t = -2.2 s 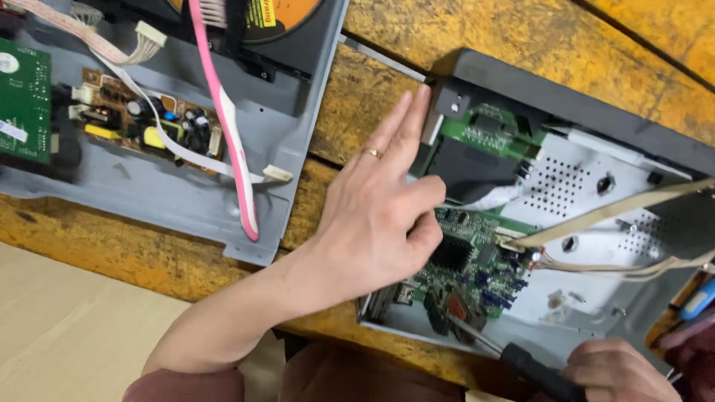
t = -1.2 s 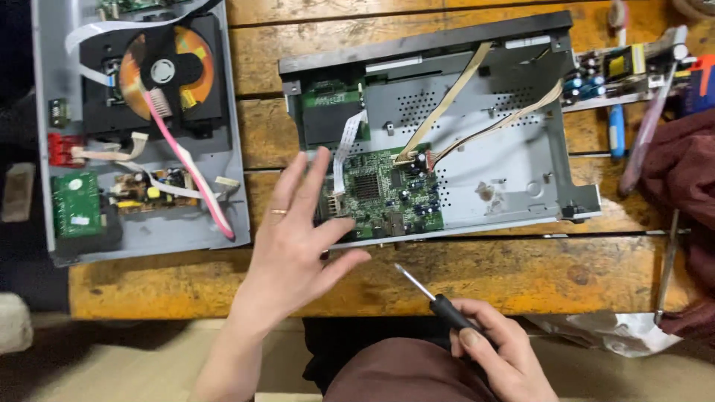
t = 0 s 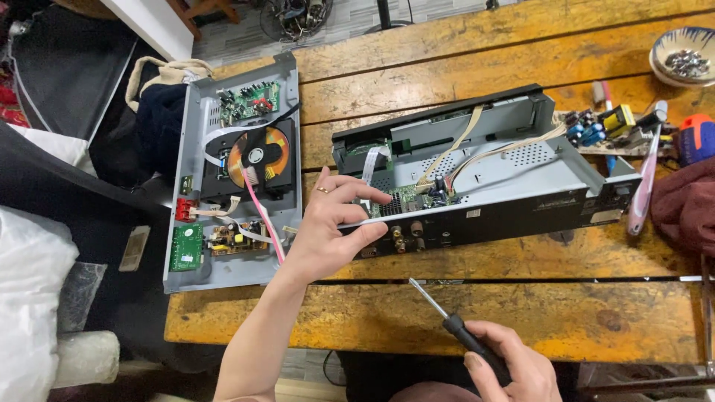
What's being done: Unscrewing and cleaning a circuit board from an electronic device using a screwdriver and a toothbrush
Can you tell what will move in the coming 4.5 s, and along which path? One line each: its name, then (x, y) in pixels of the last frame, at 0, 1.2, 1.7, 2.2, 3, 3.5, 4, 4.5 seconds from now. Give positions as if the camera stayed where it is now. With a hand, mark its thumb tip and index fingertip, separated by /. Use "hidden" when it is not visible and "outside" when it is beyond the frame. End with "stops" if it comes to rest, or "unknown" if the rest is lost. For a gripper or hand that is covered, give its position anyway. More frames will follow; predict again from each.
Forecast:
open metal set-top box chassis with green board: (475, 179) (457, 187) (451, 195) (447, 183) (448, 185) (433, 185) (406, 187) (414, 184)
black-handled screwdriver: (458, 327) hidden hidden hidden (584, 345) (577, 343) (569, 341) (559, 339)
left hand: (386, 225)/(362, 245) (394, 248)/(378, 259) (400, 276)/(381, 283) (372, 242)/(383, 244) (400, 228)/(395, 237) (376, 275)/(364, 258) (348, 290)/(355, 262) (358, 295)/(353, 260)

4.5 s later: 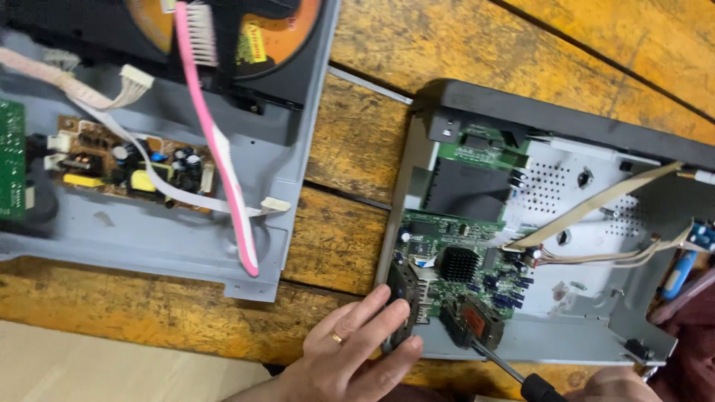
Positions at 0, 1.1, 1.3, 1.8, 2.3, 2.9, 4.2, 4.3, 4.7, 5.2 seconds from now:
open metal set-top box chassis with green board: (547, 234) (556, 248) (574, 260) (598, 292) (598, 299) (596, 295) (596, 298) (596, 300) (607, 315) (622, 337)
black-handled screwdriver: (531, 383) (542, 387) outside outside outside (609, 372) outside outside outside (460, 390)
left hand: outside/(418, 346) (413, 347)/(419, 336) (403, 340)/(418, 339) (406, 351)/(425, 360) (401, 354)/(423, 363) (402, 363)/(401, 326) (401, 364)/(400, 328) (401, 364)/(400, 330) (407, 382)/(401, 337) outside/(403, 338)
right hand: outside (568, 399)/outside outside/(583, 395) outside outside (647, 368)/(631, 359) outside outside outside outside/(471, 395)

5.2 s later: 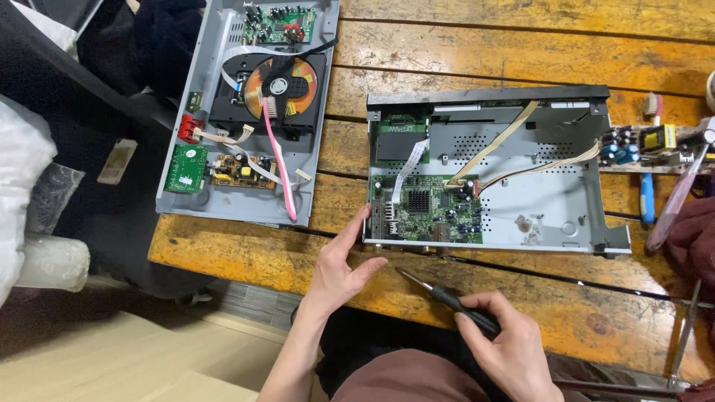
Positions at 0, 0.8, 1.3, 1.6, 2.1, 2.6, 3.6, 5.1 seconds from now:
open metal set-top box chassis with green board: (489, 173) (478, 152) (471, 158) (473, 167) (475, 174) (476, 175) (475, 169) (493, 163)
black-handled screwdriver: (449, 299) (552, 238) (538, 225) (514, 212) (502, 216) (501, 210) (509, 230) (520, 213)
left hand: (385, 262)/(365, 209) (384, 237)/(366, 199) (384, 230)/(365, 202) (384, 239)/(365, 203) (383, 248)/(364, 207) (383, 248)/(362, 207) (384, 231)/(362, 206) (391, 240)/(369, 205)
right hand: (463, 318)/(462, 306) (576, 227)/(578, 228) (560, 205)/(559, 212) (525, 200)/(527, 209) (514, 208)/(521, 217) (512, 203)/(518, 214) (521, 222)/(523, 235) (516, 187)/(525, 205)

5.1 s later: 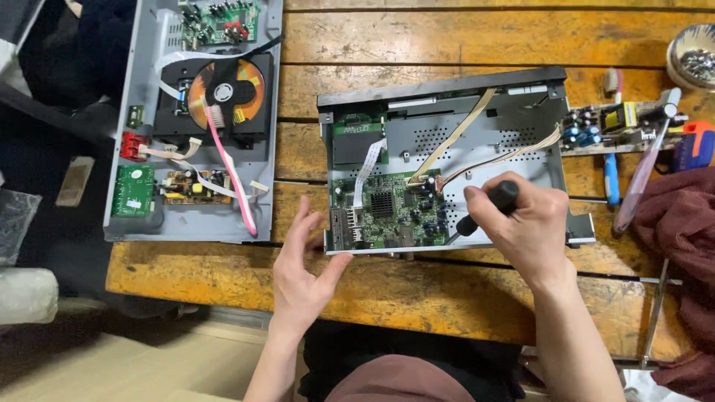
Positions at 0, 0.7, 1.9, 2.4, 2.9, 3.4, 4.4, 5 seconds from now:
open metal set-top box chassis with green board: (447, 165) (447, 164) (447, 173) (430, 191) (415, 203) (421, 201) (403, 191) (424, 176)
black-handled screwdriver: (478, 216) (455, 201) (520, 192) (661, 195) (656, 219) (628, 211) outside (680, 279)
left hand: (349, 256)/(325, 219) (405, 270)/(385, 230) (427, 284)/(417, 240) (355, 234)/(316, 191) (344, 227)/(321, 199) (341, 225)/(322, 197) (345, 232)/(331, 207) (562, 255)/(559, 231)
right hand: (472, 189)/(483, 206) (461, 182)/(466, 188) (544, 169)/(548, 173) outside/(694, 187) outside/(714, 221) (691, 211)/(683, 222) outside outside/(712, 297)

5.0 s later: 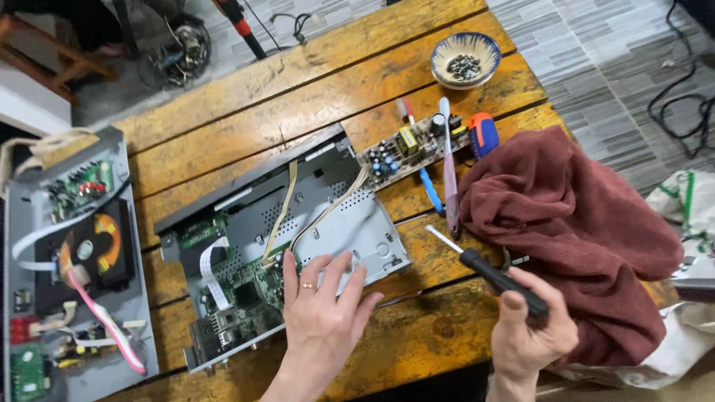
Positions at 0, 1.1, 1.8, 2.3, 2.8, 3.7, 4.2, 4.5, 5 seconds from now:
open metal set-top box chassis with green board: (285, 248) (283, 269) (283, 269) (283, 269) (285, 274) (292, 272) (283, 275) (275, 275) (275, 275)
black-handled screwdriver: (486, 269) (489, 298) (441, 273) (424, 276) stops
pale pink and grey toothbrush: (449, 168) (449, 168) (449, 168) (449, 168) (474, 201) (439, 159) (437, 156) (452, 150) (391, 133)
brown power supply circuit board: (411, 147) (411, 147) (411, 147) (411, 147) (411, 147) (411, 147) (417, 173) (400, 156) (330, 161)
left hand: (377, 291)/(360, 272) (374, 333)/(364, 316) (363, 224)/(359, 237) (301, 224)/(296, 207) (196, 233)/(185, 204) (190, 232)/(185, 213) (177, 243)/(168, 225) (186, 239)/(175, 222) (231, 181)/(305, 180)
right hand: (514, 295)/(520, 274) (517, 299)/(509, 288) (457, 293)/(463, 276) (457, 266)/(478, 249) (463, 255)/(478, 231) (440, 206)/(447, 190) (421, 189)/(422, 187) (407, 169)/(408, 173) (327, 167)/(322, 169)

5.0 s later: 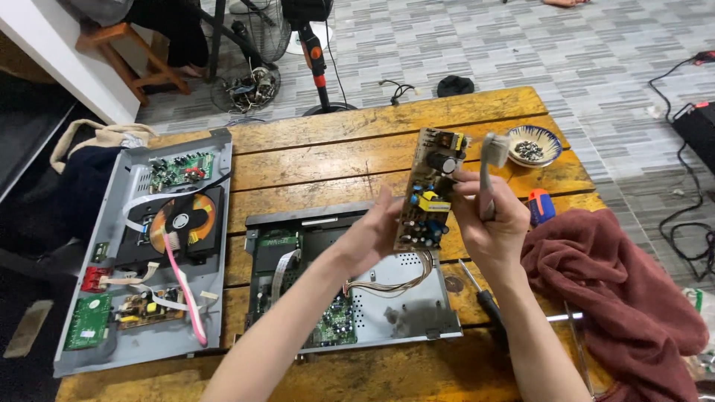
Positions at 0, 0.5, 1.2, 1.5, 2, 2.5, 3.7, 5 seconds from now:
pale pink and grey toothbrush: (488, 181) (553, 235) (487, 273) (492, 276) (499, 277) (539, 281) (531, 221) (563, 213)
brown power supply circuit board: (431, 192) (457, 206) (468, 228) (455, 216) (459, 223) (456, 216) (464, 222) (473, 231)
left hand: (386, 183)/(414, 200) (426, 196)/(464, 227) (436, 220)/(463, 241) (422, 211)/(457, 233) (414, 202)/(447, 225) (407, 198)/(454, 225) (440, 223)/(443, 226) (447, 227)/(456, 222)
right hand: (455, 190)/(459, 189) (555, 270)/(567, 259) (509, 305)/(507, 285) (509, 298)/(508, 283) (516, 293)/(517, 281) (573, 307)/(585, 289) (574, 193)/(572, 193) (617, 192)/(620, 195)

